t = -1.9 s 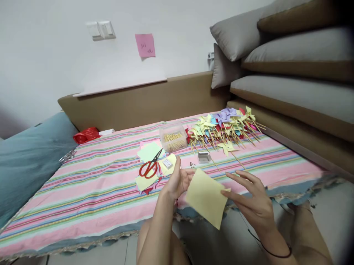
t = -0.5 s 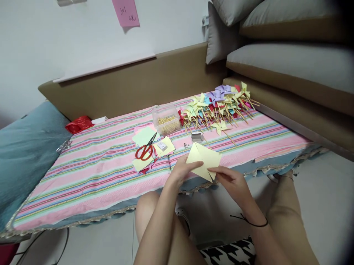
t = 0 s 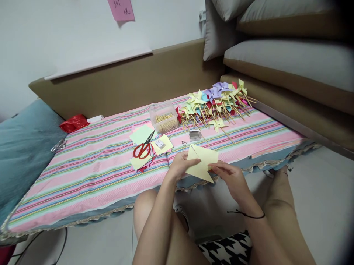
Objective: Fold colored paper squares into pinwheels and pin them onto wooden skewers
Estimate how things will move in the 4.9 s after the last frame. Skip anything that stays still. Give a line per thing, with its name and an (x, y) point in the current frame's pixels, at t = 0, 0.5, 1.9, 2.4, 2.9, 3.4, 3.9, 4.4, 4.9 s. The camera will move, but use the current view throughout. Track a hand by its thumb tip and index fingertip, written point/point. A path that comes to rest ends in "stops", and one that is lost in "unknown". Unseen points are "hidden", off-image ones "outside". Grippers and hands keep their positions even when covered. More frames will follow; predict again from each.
yellow paper square (pinwheel): (201, 162) (205, 165) (207, 166) (204, 179) (208, 176) (207, 177) (207, 177) (206, 176) (208, 163)
left hand: (203, 160)/(201, 157) (206, 162)/(208, 159) (207, 161)/(202, 154) (207, 166)/(203, 163) (209, 170)/(208, 168) (209, 173)/(206, 165) (210, 174)/(205, 165) (208, 172)/(203, 162) (204, 154)/(195, 145)
right hand: (212, 167)/(209, 166) (211, 165)/(213, 166) (213, 164)/(224, 155) (206, 175)/(212, 159) (209, 172)/(216, 157) (209, 173)/(215, 157) (208, 173)/(215, 158) (207, 172)/(214, 157) (213, 161)/(224, 154)

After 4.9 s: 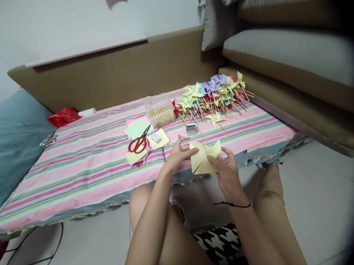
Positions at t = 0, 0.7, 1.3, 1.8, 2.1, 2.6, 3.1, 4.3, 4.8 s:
yellow paper square (pinwheel): (204, 158) (198, 154) (197, 155) (197, 156) (197, 156) (198, 155) (198, 155) (201, 156) (204, 154)
right hand: (209, 155)/(220, 148) (202, 153)/(214, 145) (200, 154)/(212, 146) (200, 154)/(213, 147) (200, 155)/(212, 147) (200, 155)/(212, 147) (201, 155)/(213, 147) (205, 153)/(217, 148) (208, 151)/(220, 146)

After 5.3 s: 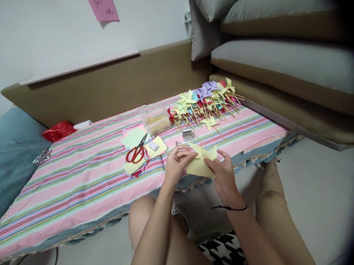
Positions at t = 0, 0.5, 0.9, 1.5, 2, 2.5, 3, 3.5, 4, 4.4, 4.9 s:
yellow paper square (pinwheel): (201, 160) (202, 159) (201, 159) (199, 161) (199, 161) (199, 161) (198, 161) (198, 164) (188, 154) (190, 155) (191, 153)
left hand: (196, 155)/(189, 150) (200, 160)/(187, 148) (201, 161)/(194, 156) (201, 161)/(193, 159) (201, 163)/(193, 158) (201, 162)/(192, 158) (200, 161)/(193, 159) (200, 165)/(189, 152) (186, 152)/(174, 148) (187, 153)/(176, 149) (189, 152)/(176, 149)
right hand: (205, 157)/(217, 151) (205, 157)/(219, 149) (204, 159)/(219, 149) (202, 159)/(216, 149) (202, 160)/(216, 150) (202, 159)/(215, 148) (201, 160)/(214, 148) (200, 163)/(211, 149) (214, 157)/(214, 144) (197, 165)/(195, 163) (199, 160)/(197, 158)

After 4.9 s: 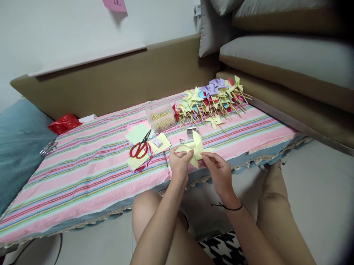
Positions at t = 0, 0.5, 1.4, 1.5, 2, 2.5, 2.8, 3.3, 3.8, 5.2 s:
yellow paper square (pinwheel): (196, 150) (196, 149) (199, 150) (200, 150) (202, 151) (203, 152) (204, 152) (202, 159) (193, 158) (167, 146)
left hand: (194, 149)/(181, 145) (195, 149)/(181, 147) (199, 150)/(183, 148) (199, 150)/(183, 148) (201, 151)/(184, 147) (202, 152)/(186, 146) (203, 155)/(188, 146) (202, 161)/(191, 148) (193, 160)/(180, 149) (167, 147)/(153, 146)
right hand: (204, 157)/(202, 155) (206, 155)/(205, 153) (201, 152)/(209, 151) (202, 152)/(215, 148) (204, 151)/(222, 141) (204, 152)/(222, 141) (205, 152)/(219, 140) (202, 161)/(209, 140) (193, 159)/(195, 141) (193, 142)/(196, 142)

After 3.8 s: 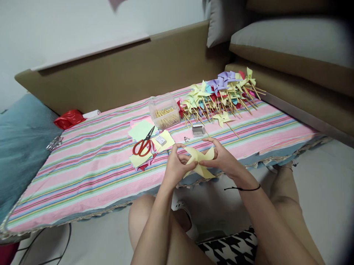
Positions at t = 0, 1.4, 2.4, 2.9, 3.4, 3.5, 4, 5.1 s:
yellow paper square (pinwheel): (199, 160) (171, 146) (185, 149) (186, 149) (187, 150) (187, 150) (195, 153) (200, 158)
small metal pin: hidden (201, 143) (190, 155) (190, 156) hidden hidden hidden hidden
left hand: (199, 161)/(185, 149) (172, 147)/(156, 146) (187, 153)/(170, 146) (189, 153)/(172, 147) (190, 154)/(172, 147) (190, 154)/(173, 148) (193, 156)/(188, 153) (195, 159)/(193, 158)
right hand: (199, 161)/(202, 141) (200, 141)/(202, 142) (193, 153)/(192, 156) (194, 154)/(191, 157) (193, 154)/(194, 154) (193, 154)/(198, 145) (196, 157)/(212, 133) (197, 157)/(213, 134)

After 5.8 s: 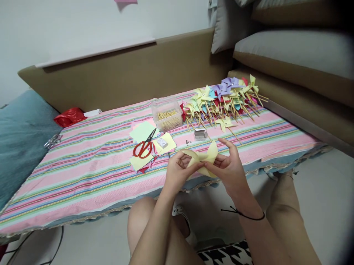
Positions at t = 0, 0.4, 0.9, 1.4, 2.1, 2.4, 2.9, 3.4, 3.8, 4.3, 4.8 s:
yellow paper square (pinwheel): (204, 160) (204, 159) (185, 151) (182, 162) (182, 174) (182, 174) (183, 173) (184, 172) (185, 172) (183, 172) (183, 173)
wooden skewer: (210, 138) (210, 138) (210, 138) (221, 142) (194, 173) (194, 174) (195, 172) (196, 171) (197, 171) (195, 170) (194, 170)
left hand: (207, 167)/(199, 157) (204, 164)/(195, 157) (184, 150)/(175, 145) (186, 155)/(175, 152) (177, 156)/(175, 154) (177, 156)/(175, 154) (180, 155)/(175, 148) (179, 157)/(175, 149) (179, 161)/(175, 151) (177, 158)/(174, 151) (176, 157)/(174, 152)
right hand: (205, 161)/(217, 140) (206, 160)/(211, 142) (210, 142)/(213, 142) (220, 140)/(218, 143) (201, 178)/(197, 183) (201, 178)/(199, 187) (202, 178)/(195, 175) (204, 176)/(197, 174) (204, 175)/(197, 174) (203, 175)/(196, 173) (201, 175)/(194, 174)

